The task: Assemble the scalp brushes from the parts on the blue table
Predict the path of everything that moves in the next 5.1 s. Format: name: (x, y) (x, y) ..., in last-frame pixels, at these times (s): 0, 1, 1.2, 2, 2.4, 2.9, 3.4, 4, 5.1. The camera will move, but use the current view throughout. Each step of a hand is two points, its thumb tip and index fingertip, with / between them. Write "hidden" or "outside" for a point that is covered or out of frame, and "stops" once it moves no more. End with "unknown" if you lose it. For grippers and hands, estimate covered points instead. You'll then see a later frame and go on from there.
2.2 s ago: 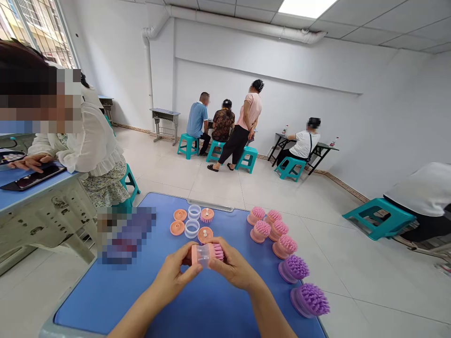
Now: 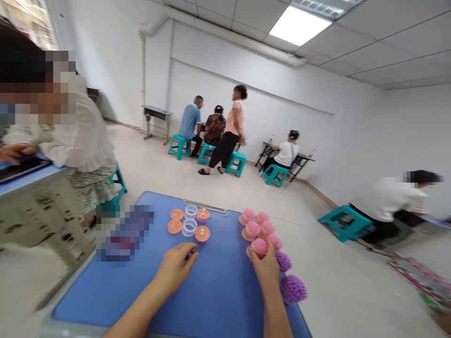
pink bristle brush head: (202, 235) (202, 237) (202, 236) (215, 232) (216, 235) (214, 235) (216, 236) (216, 237) (211, 241)
clear plastic cylinder: (189, 227) (189, 227) (189, 227) (189, 227) (189, 227) (191, 229) (198, 231) (198, 232) (193, 229)
left hand: (196, 252)/(200, 250) (182, 242)/(187, 238) (184, 242)/(187, 239) (182, 239)/(185, 229) (195, 237)/(188, 214) (193, 237)/(190, 223) (203, 239)/(201, 222) (195, 222)/(203, 216) (190, 220)/(195, 222)
right hand: (253, 247)/(263, 237) (203, 243)/(208, 225) (199, 246)/(207, 224) (211, 236)/(213, 227) (212, 236)/(214, 226) (210, 240)/(213, 228) (213, 242)/(213, 227) (216, 244)/(212, 229) (208, 250)/(212, 232)

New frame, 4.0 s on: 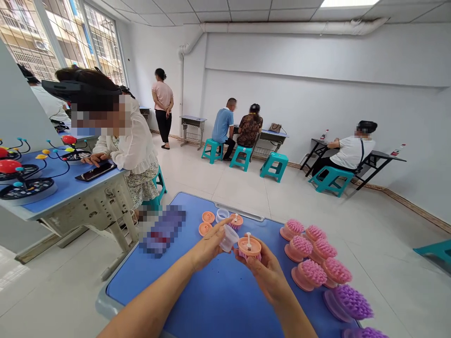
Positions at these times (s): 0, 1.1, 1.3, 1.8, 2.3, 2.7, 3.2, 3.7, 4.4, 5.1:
pink bristle brush head: (249, 249) (245, 252) (251, 248) (245, 250) (245, 255) (250, 255) (251, 264) (251, 260) (250, 256) (248, 254)
clear plastic cylinder: (228, 238) (223, 235) (224, 238) (233, 243) (231, 251) (235, 253) (237, 258) (237, 255) (235, 253) (234, 252)
left hand: (225, 227)/(234, 221) (220, 224)/(226, 228) (222, 228)/(226, 224) (236, 243)/(234, 230) (239, 242)/(237, 249) (242, 267)/(244, 246) (245, 275)/(250, 252) (245, 270)/(251, 251) (243, 266)/(246, 245) (242, 266)/(243, 245)
right hand: (249, 257)/(245, 238) (239, 262)/(244, 242) (245, 256)/(249, 237) (242, 260)/(243, 242) (243, 265)/(240, 244) (243, 259)/(242, 252) (248, 248)/(249, 271) (247, 253)/(241, 253) (255, 247)/(242, 249) (246, 257)/(242, 249)

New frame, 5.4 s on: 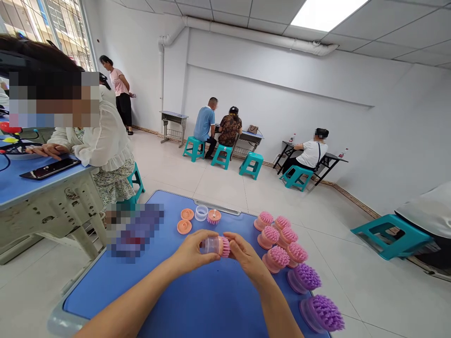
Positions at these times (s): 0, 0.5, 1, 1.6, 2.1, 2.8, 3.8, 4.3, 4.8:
clear plastic cylinder: (211, 245) (211, 243) (212, 246) (212, 246) (214, 248) (216, 241) stops
orange round lid: (184, 226) (184, 226) (184, 226) (184, 226) (184, 226) (185, 228) (209, 240) stops
left hand: (219, 256)/(220, 236) (219, 255)/(219, 235) (219, 258)/(220, 239) (220, 258)/(216, 242) (220, 267)/(222, 237) (187, 233)/(184, 224) (212, 252)/(214, 232) stops
right hand: (228, 241)/(221, 240) (224, 248)/(221, 233) (224, 244)/(217, 241) (223, 240)/(221, 249) (222, 239)/(217, 239) (227, 235)/(223, 236) (232, 239)/(227, 230) stops

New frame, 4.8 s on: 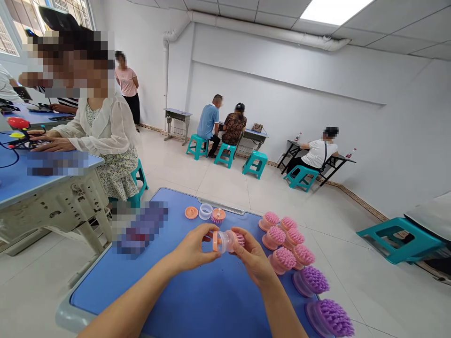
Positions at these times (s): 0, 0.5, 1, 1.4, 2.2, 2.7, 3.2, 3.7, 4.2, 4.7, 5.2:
right hand: (233, 243)/(231, 230) (229, 245)/(229, 232) (227, 248)/(228, 234) (235, 235)/(226, 240) (234, 234)/(225, 245) (238, 233)/(228, 240) (236, 235)/(227, 233) (231, 243)/(229, 227) (229, 248)/(229, 229) (229, 242)/(227, 235) (231, 242)/(227, 240)

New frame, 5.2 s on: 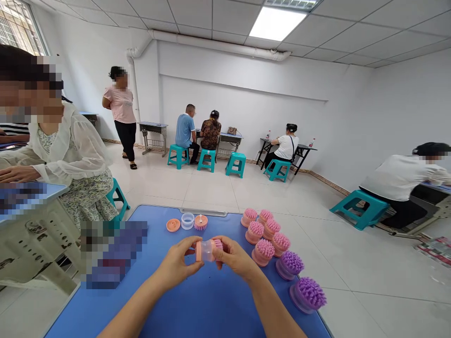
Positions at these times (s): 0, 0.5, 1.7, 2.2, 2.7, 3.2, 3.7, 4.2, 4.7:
pink bristle brush head: (216, 250) (220, 256) (219, 240) (216, 254) (212, 252) (217, 246) (217, 254) (219, 254) (221, 255)
clear plastic cylinder: (207, 251) (211, 254) (211, 236) (206, 250) (203, 250) (202, 248) (199, 240) (207, 254) (206, 253)
orange round lid: (199, 252) (202, 256) (182, 241) (191, 256) (190, 253) (185, 252) (189, 257) (193, 261) (191, 260)
left hand: (201, 262)/(205, 240) (200, 263)/(209, 244) (187, 239)/(187, 229) (205, 260)/(204, 238) (203, 252)/(201, 245) (199, 243)/(197, 247) (196, 239)/(200, 240) (208, 265)/(210, 243) (206, 265)/(208, 254)
right hand: (211, 248)/(209, 247) (214, 240)/(213, 261) (223, 233)/(217, 229) (214, 236)/(205, 249) (215, 240)/(205, 241) (210, 253)/(212, 236) (212, 261)/(207, 246) (215, 256)/(209, 242) (216, 255)/(211, 243)

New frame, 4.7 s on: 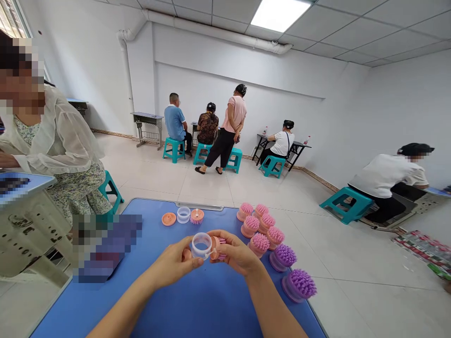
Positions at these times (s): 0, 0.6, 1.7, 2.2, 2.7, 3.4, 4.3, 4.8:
pink bristle brush head: (217, 249) (219, 242) (224, 235) (214, 242) (214, 244) (211, 239) stops
clear plastic cylinder: (202, 247) (199, 237) (194, 234) (198, 236) (201, 244) (199, 238) stops
orange round lid: (187, 254) (186, 248) (179, 259) (183, 261) (182, 269) (186, 269) stops
left hand: (203, 259)/(204, 248) (202, 246)/(201, 240) (193, 233)/(195, 239) (197, 235)/(200, 241) (202, 246)/(204, 236) (201, 241)/(205, 236) (203, 247)/(200, 230) (201, 245)/(195, 223)
right hand: (212, 249)/(207, 237) (223, 237)/(217, 226) (222, 234)/(222, 219) (208, 254)/(209, 225) (210, 255)/(206, 233) (207, 248)/(206, 231) (211, 245)/(210, 227) (212, 237)/(208, 232)

